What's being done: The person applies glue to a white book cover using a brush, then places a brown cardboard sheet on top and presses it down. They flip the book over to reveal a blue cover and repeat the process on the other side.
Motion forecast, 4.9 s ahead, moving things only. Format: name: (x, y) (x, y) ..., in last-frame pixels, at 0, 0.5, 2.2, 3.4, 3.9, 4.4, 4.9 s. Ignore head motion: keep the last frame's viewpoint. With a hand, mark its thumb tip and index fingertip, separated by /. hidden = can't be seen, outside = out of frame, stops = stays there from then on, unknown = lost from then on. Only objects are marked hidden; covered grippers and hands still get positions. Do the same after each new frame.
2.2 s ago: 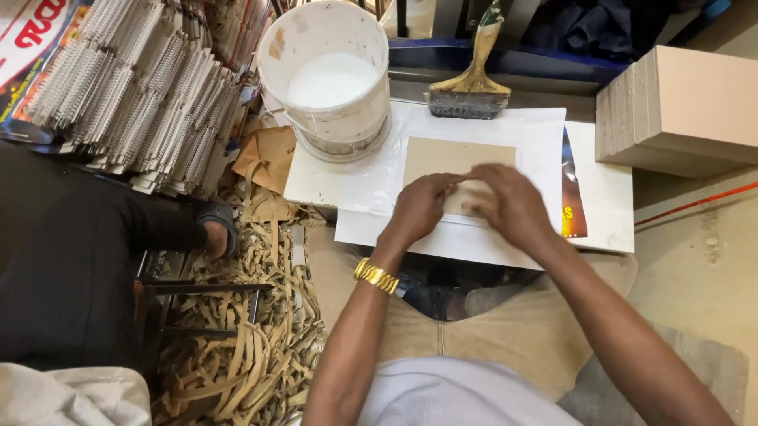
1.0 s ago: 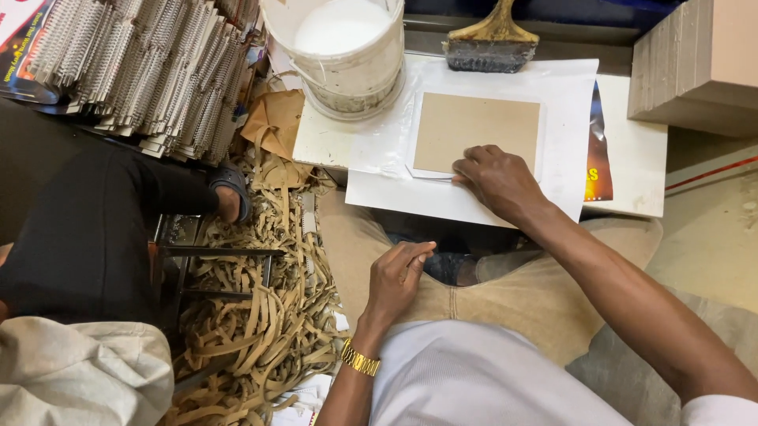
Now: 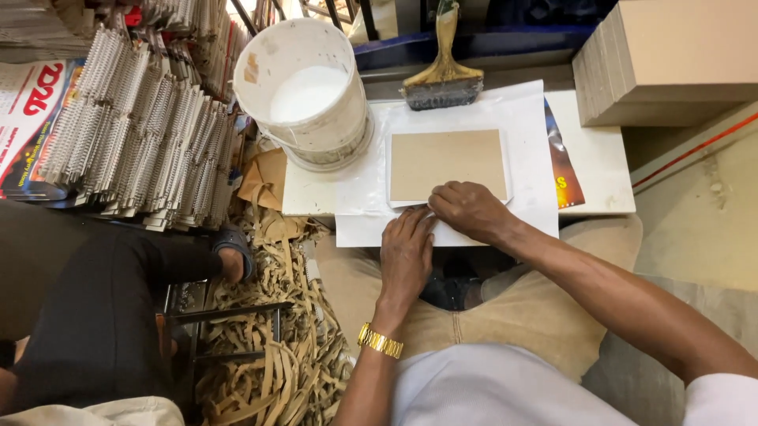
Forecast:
wide wooden glue brush: (444, 73) (444, 73) (444, 73) outside (303, 76) (277, 73) (411, 73)
blue book cover with cardboard backing: (448, 166) (547, 170) outside hidden hidden hidden hidden
left hand: (430, 235)/(436, 217) (451, 253)/(441, 224) outside (357, 168)/(361, 186) (357, 165)/(361, 183) (353, 166)/(361, 182) (345, 166)/(361, 183)
right hand: (433, 206)/(437, 201) (616, 158)/(608, 160) unknown

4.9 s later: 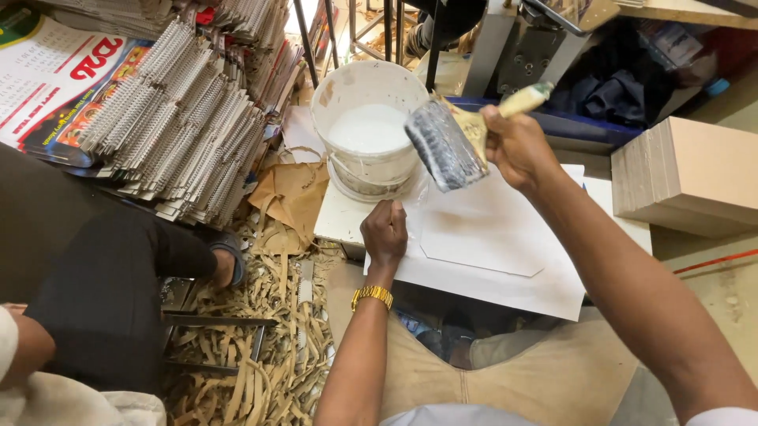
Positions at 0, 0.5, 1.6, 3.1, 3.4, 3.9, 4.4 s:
wide wooden glue brush: (471, 133) (487, 194) (555, 205) (453, 291) (471, 227) (474, 200) (465, 169)
left hand: (394, 202)/(401, 221) (393, 203)/(402, 221) (395, 200)/(403, 220) (372, 199)/(393, 216) (371, 198)/(392, 216) (374, 197)/(393, 215) (381, 198)/(396, 217)
right hand: (486, 108)/(481, 111) (484, 193)/(488, 173) (553, 197)/(570, 193) (445, 295)/(438, 290) (459, 249)/(456, 233) (469, 197)/(476, 179) (459, 167)/(465, 148)

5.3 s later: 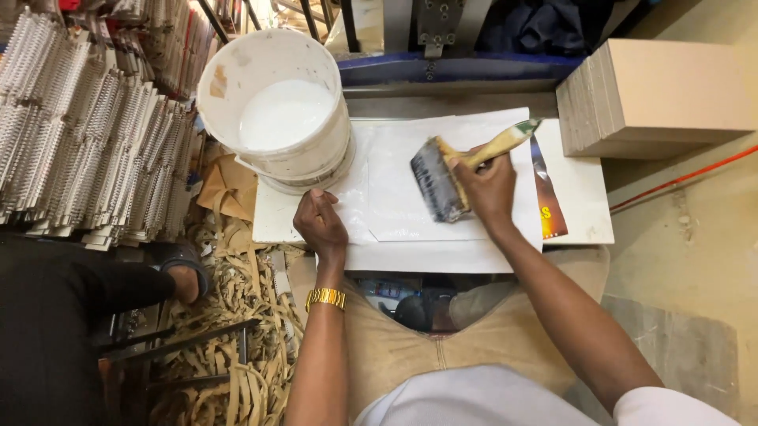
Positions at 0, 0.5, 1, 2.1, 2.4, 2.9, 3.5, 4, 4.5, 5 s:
wide wooden glue brush: (462, 166) (505, 195) (497, 280) (437, 277) (410, 247) (399, 229) (423, 112) (404, 117) (425, 154) (448, 162)
left hand: (311, 193)/(336, 207) (314, 191)/(338, 206) (316, 191)/(339, 206) (313, 192)/(337, 205) (301, 196)/(330, 208) (291, 201)/(323, 210) (300, 198)/(327, 208) (302, 196)/(329, 209) (305, 194)/(330, 208) (309, 192)/(334, 207)
right hand: (458, 167)/(480, 157) (505, 194)/(532, 186) (487, 287)/(478, 284) (429, 284)/(418, 280) (405, 262)/(399, 254) (395, 241)/(388, 235) (414, 117)/(424, 102) (393, 117)/(398, 102) (422, 140)/(432, 126) (443, 155)/(456, 145)

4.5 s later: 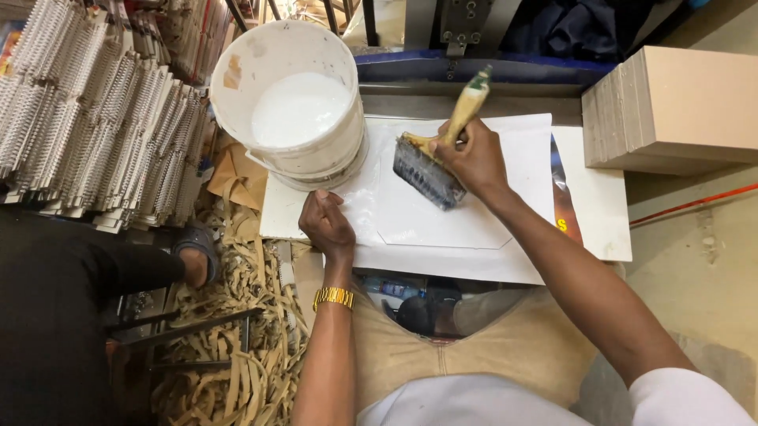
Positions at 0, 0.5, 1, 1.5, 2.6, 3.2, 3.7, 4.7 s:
wide wooden glue brush: (441, 151) (463, 161) (519, 173) (520, 166) (472, 273) (474, 86) (469, 92) (469, 92)
left hand: (315, 190)/(340, 204) (319, 187)/(345, 203) (321, 186)/(346, 204) (322, 185)/(346, 204) (323, 187)/(347, 203) (323, 185)/(344, 202) (326, 185)/(345, 198) (332, 199)/(359, 204)
right hand: (438, 137)/(450, 122) (460, 153)/(474, 143) (527, 162)/(545, 158) (526, 157)/(544, 154) (467, 280)/(459, 276) (467, 84)/(469, 74) (506, 80)/(528, 70) outside

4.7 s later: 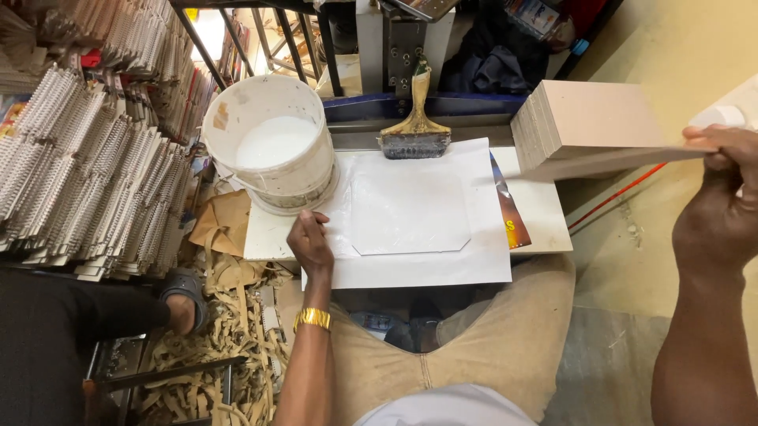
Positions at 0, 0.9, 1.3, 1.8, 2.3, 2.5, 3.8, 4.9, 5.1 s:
brown cardboard sheet: (616, 160) (448, 211) (420, 208) (415, 208) stops
left hand: (305, 213)/(330, 220) (361, 224)/(361, 210) (359, 233)/(362, 207) stops
right hand: (717, 147)/(689, 145) (499, 232)/(513, 214) (466, 218)/(478, 205) (462, 217)/(473, 204) (458, 216)/(466, 202) (462, 218)/(464, 202) (462, 228)/(461, 207) stops

